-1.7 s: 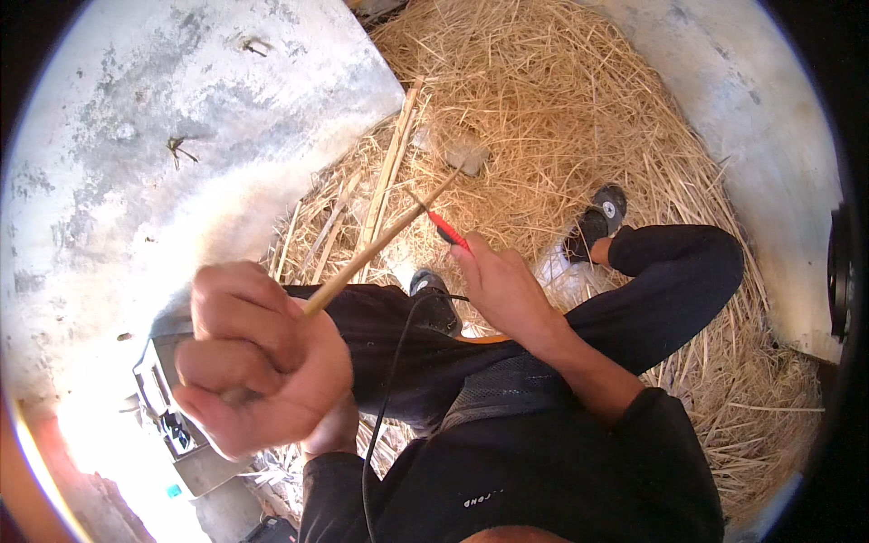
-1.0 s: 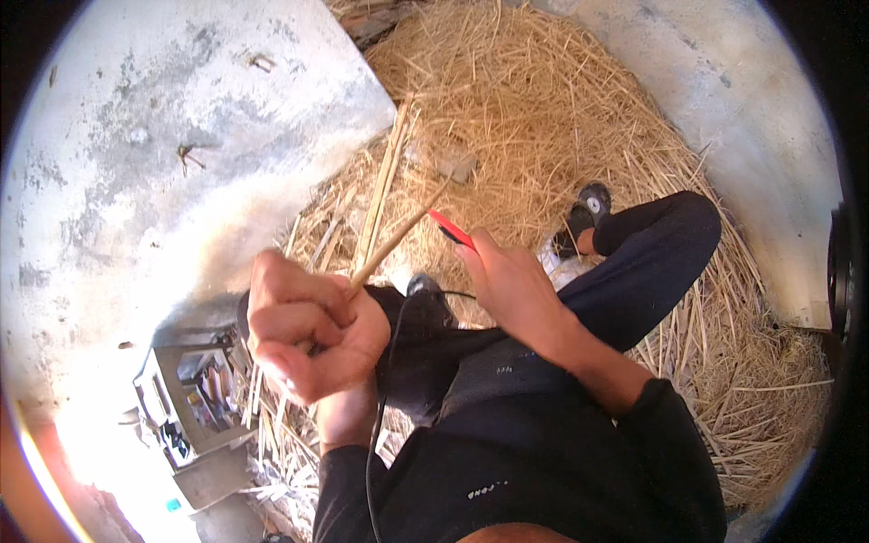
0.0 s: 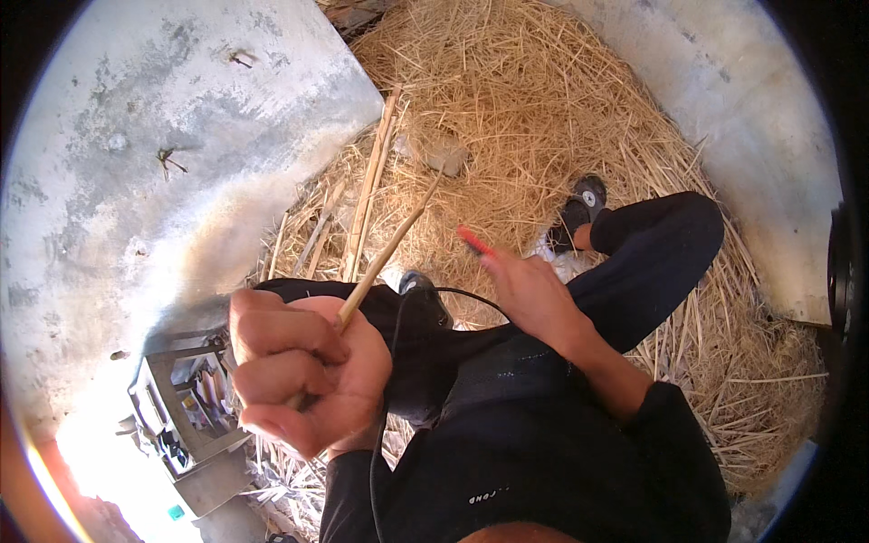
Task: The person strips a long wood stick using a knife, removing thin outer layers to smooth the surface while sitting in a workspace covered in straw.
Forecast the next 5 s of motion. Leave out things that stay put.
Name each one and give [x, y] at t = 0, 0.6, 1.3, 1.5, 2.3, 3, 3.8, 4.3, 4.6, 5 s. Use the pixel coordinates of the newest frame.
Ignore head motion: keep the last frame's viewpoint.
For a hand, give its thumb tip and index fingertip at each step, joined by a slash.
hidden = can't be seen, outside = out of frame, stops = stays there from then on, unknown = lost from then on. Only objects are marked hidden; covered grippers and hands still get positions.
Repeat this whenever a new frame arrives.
long thin wooden stick: [376, 266] [374, 264] [363, 268] [361, 271] [358, 251] [354, 207] [380, 217] [371, 218] [380, 215] [374, 222]
red-handled knife: [474, 242] [421, 264] [473, 264] [466, 206] [436, 202] [444, 188] [429, 196] [461, 166] [430, 200] [470, 217]
left hand: [252, 410]/[322, 387] [232, 417]/[311, 386] [229, 412]/[308, 388] [224, 403]/[303, 386] [216, 394]/[288, 377] [146, 317]/[235, 301] [172, 357]/[269, 327] [175, 341]/[259, 338] [202, 337]/[287, 326] [224, 348]/[278, 324]
right hand: [485, 262]/[492, 259] [444, 290]/[454, 285] [460, 275]/[467, 269] [481, 244]/[488, 247] [459, 224]/[468, 230] [461, 198]/[475, 209] [452, 220]/[464, 232] [485, 199]/[480, 205] [447, 219]/[443, 208] [464, 219]/[480, 236]

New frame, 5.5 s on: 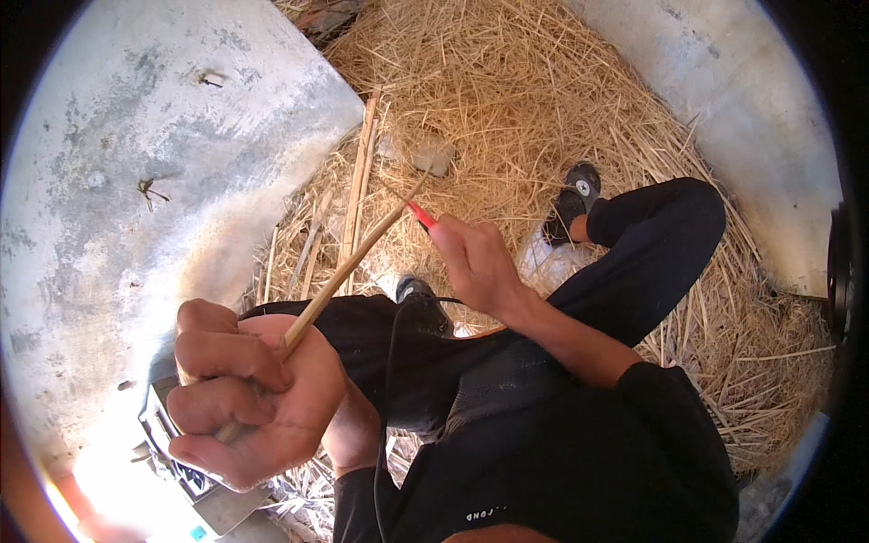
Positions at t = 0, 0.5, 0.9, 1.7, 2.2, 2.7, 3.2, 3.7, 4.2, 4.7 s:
long thin wooden stick: [330, 289] [327, 316] [305, 304] [306, 305] [292, 308] [282, 313] [315, 291] [311, 266] [329, 262] [343, 255]
red-handled knife: [422, 217] [407, 217] [410, 226] [411, 216] [451, 226] [433, 193] [416, 171] [405, 197] [441, 199] [437, 155]
left hand: [162, 448]/[244, 415] [185, 433]/[271, 421] [176, 419]/[260, 414] [168, 445]/[250, 396] [163, 442]/[240, 396] [165, 462]/[237, 400] [156, 435]/[229, 412] [129, 408]/[199, 391] [144, 421]/[209, 402] [159, 422]/[234, 402]
right hand: [436, 231]/[429, 228] [443, 235]/[441, 235] [424, 238]/[416, 238] [423, 225]/[428, 237] [445, 224]/[448, 222] [444, 213]/[452, 230] [436, 193]/[432, 210] [416, 201]/[427, 226] [439, 198]/[452, 223] [449, 176]/[444, 202]

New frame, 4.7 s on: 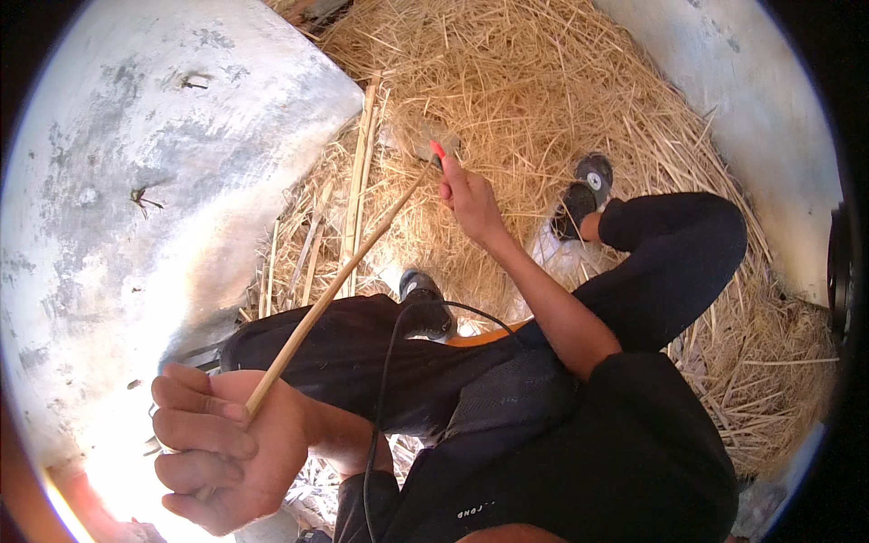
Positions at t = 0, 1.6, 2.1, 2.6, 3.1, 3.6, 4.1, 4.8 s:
long thin wooden stick: [320, 305] [276, 307] [273, 293] [279, 284] [297, 287] [287, 291] [284, 292] [289, 327]
red-handled knife: [437, 152] [423, 175] [409, 195] [414, 219] [417, 193] [385, 220] [389, 221] [403, 230]
left hand: [164, 490]/[226, 462] [131, 456]/[203, 451] [122, 440]/[186, 437] [125, 434]/[179, 427] [144, 469]/[200, 441] [143, 468]/[194, 438] [132, 456]/[189, 440] [147, 472]/[210, 452]
right hand: [449, 176]/[445, 202] [434, 197]/[444, 223] [430, 200]/[433, 224] [412, 234]/[421, 233] [421, 212]/[427, 231] [412, 229]/[423, 249] [400, 238]/[408, 245] [404, 244]/[419, 239]

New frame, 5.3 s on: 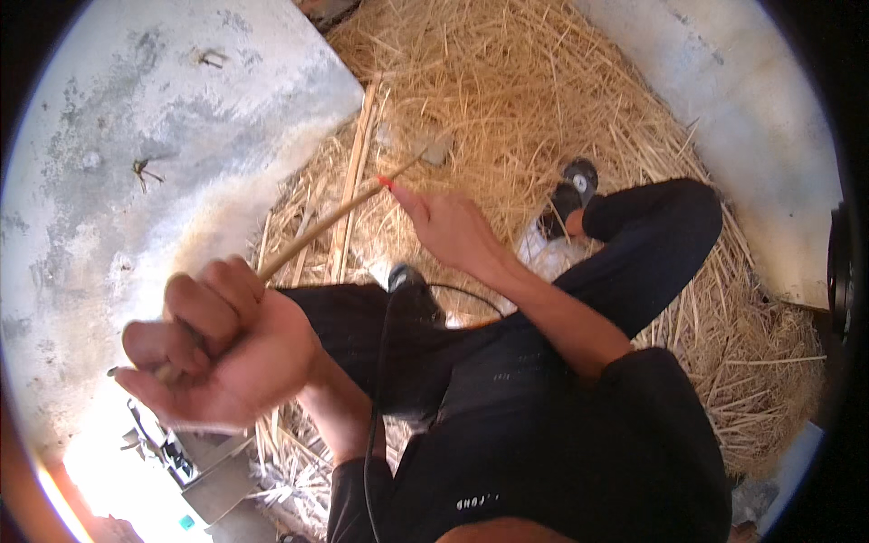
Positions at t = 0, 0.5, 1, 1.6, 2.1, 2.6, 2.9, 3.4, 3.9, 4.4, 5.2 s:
long thin wooden stick: [299, 244] [299, 243] [294, 242] [308, 234] [324, 217] [335, 214] [343, 206] [296, 221] [320, 221] stops
red-handled knife: [388, 185] [411, 175] [385, 199] [430, 171] [418, 150] [396, 170] [386, 198] [424, 143] [410, 182] [409, 172] [401, 170]
left hand: [128, 366]/[204, 375] [121, 383]/[198, 363] [119, 380]/[192, 367] [119, 371]/[189, 361] [114, 354]/[178, 358] [116, 360]/[186, 363] [117, 349]/[179, 359] [109, 353]/[163, 339] [116, 370]/[179, 353] [121, 391]/[185, 357] [117, 387]/[181, 356]
right hand: [412, 204]/[422, 215] [435, 199]/[439, 208] [408, 210]/[417, 221] [432, 182]/[447, 210] [430, 172]/[434, 195] [424, 181]/[420, 202] [414, 191]/[424, 216] [433, 167]/[434, 181] [419, 186]/[429, 204] stops

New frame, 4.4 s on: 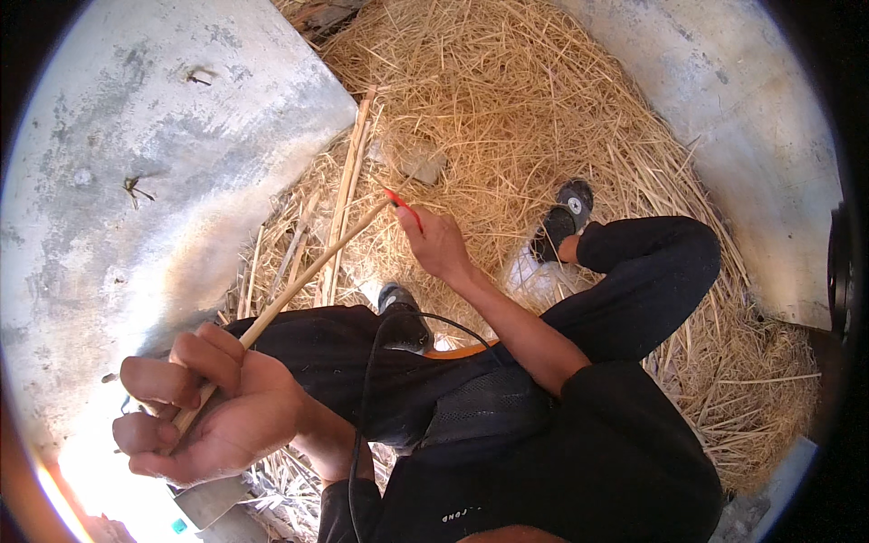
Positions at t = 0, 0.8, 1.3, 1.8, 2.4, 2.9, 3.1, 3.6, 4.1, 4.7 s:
long thin wooden stick: [295, 289] [290, 288] [288, 279] [296, 275] [300, 248] [300, 246] [294, 250] [288, 263] [289, 221] [285, 185]
red-handled knife: [396, 201] [388, 200] [394, 210] [406, 192] [394, 203] [420, 202] [380, 205] [426, 200] [413, 179] [403, 177]
left hand: [125, 454]/[175, 422] [120, 451]/[171, 421] [114, 430]/[165, 414] [118, 452]/[168, 401] [87, 438]/[140, 346] [98, 445]/[128, 332] [109, 450]/[134, 344] [107, 444]/[138, 353] [69, 395]/[129, 310] [32, 300]/[98, 256]
right hand: [406, 216]/[417, 232] [404, 216]/[412, 232] [405, 218]/[414, 235] [411, 211]/[423, 230] [412, 213]/[413, 223] [411, 214]/[419, 222] [404, 218]/[409, 225] [411, 206]/[419, 210] [414, 185]/[421, 192] [418, 184]/[425, 187]

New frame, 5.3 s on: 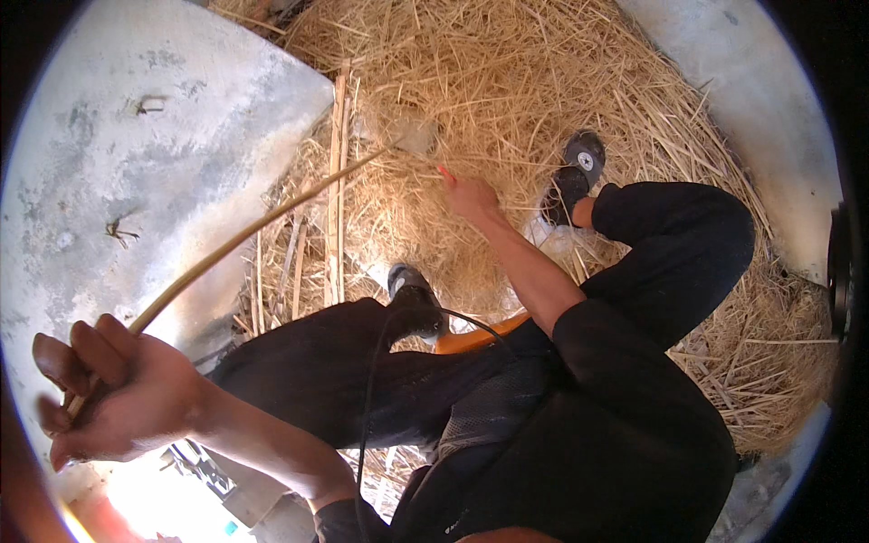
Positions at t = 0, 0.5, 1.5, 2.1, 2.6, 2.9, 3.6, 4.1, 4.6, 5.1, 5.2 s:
long thin wooden stick: [227, 247] [234, 246] [246, 230] [239, 244] [236, 245] [234, 253] [203, 383] [222, 377] [209, 391] [220, 388] [213, 392]
red-handled knife: [444, 174] [433, 157] [410, 143] [381, 147] [393, 143] [417, 135] [370, 173] [357, 214] [338, 244] [300, 337] [328, 282]
left hand: [71, 482]/[48, 395] [75, 477]/[63, 393] [57, 428]/[64, 384] [63, 426]/[75, 395] [69, 417]/[79, 392] [67, 413]/[92, 405] [127, 503]/[147, 465] [169, 541]/[181, 491] [154, 532]/[191, 490] [168, 530]/[198, 487] [162, 530]/[194, 487]
right hand: [436, 168]/[450, 181] [431, 157]/[444, 167] [412, 151]/[420, 162] [405, 156]/[411, 167] [401, 157]/[407, 158] [426, 150]/[431, 157] [399, 200]/[400, 192] [376, 229]/[389, 229] [369, 275]/[385, 272] [345, 343]/[359, 324] [357, 311]/[372, 297]

